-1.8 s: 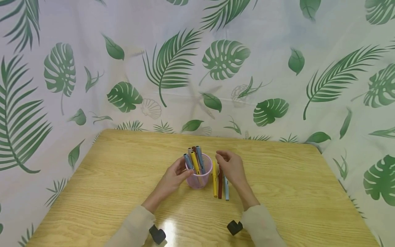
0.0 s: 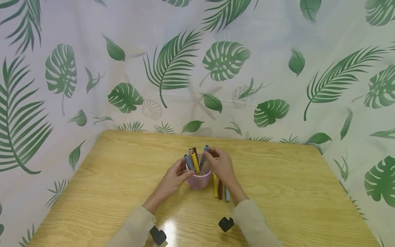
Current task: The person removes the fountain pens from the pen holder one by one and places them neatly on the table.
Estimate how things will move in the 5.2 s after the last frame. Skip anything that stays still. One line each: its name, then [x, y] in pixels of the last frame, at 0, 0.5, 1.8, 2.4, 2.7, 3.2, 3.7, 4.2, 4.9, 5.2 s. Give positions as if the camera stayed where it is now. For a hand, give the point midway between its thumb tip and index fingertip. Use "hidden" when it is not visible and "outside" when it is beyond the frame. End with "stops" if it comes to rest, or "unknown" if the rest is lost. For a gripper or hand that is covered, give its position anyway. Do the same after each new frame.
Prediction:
blue fountain pen: [203, 159] [210, 158] [242, 155] [255, 165] [256, 170] [255, 174] [251, 176] [247, 181] [240, 181] [236, 181]
right hand: [209, 149] [217, 149] [250, 145] [260, 153] [262, 156] [261, 159] [259, 161] [255, 164] [246, 163] [242, 163]

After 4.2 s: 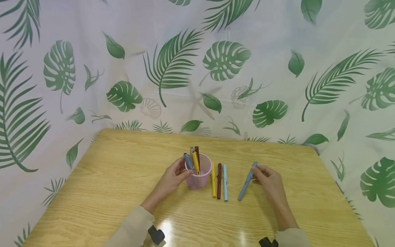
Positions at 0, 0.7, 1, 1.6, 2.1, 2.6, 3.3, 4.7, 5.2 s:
blue fountain pen: [248, 181] [242, 179] [238, 180] [233, 178] [234, 183] stops
right hand: [253, 164] [245, 163] [241, 163] [237, 164] [238, 164] [235, 158] [220, 150] [202, 149] [210, 149]

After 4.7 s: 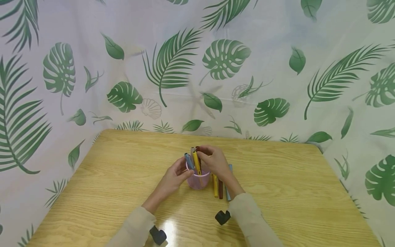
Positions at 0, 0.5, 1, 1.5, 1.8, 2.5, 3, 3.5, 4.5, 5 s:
dark red fountain pen: [199, 158] [205, 159] [214, 155] [224, 153] [231, 152] [245, 159] [256, 166] [257, 176] [248, 183] [242, 183]
right hand: [203, 149] [210, 148] [224, 145] [236, 142] [242, 142] [255, 145] [263, 152] [263, 160] [254, 164] [248, 163]

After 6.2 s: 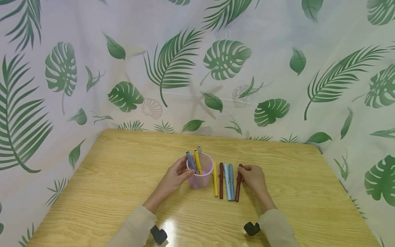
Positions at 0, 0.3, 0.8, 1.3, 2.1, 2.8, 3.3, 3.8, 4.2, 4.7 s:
yellow fountain pen: [198, 163] [198, 163] [198, 163] [198, 163] [198, 163] [198, 163] [202, 161] [206, 162] [210, 160] [217, 158]
right hand: [242, 165] [242, 165] [243, 162] [229, 153] [211, 150] [204, 151] [204, 152] [211, 151] [218, 148] [229, 146]

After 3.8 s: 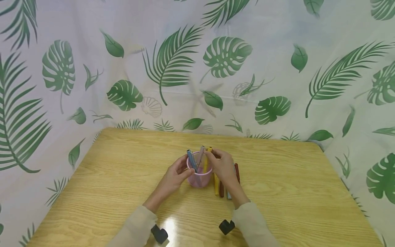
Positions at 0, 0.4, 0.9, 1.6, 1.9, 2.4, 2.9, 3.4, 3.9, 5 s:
yellow fountain pen: [206, 161] [210, 159] [218, 156] [227, 154] [234, 154] [249, 158] [264, 163] [268, 169] [262, 176] [254, 181]
right hand: [212, 149] [218, 147] [229, 145] [240, 145] [247, 144] [259, 147] [273, 153] [275, 158] [268, 163] [259, 162]

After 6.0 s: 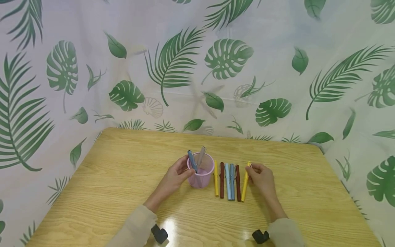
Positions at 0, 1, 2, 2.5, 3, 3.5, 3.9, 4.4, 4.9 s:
gray fountain pen: [201, 157] [201, 157] [201, 157] [201, 157] [201, 157] [201, 158] [202, 160] [213, 156] [225, 153]
right hand: [249, 163] [247, 165] [240, 157] [227, 152] [215, 148] [208, 147] [208, 148] [225, 144] [239, 142]

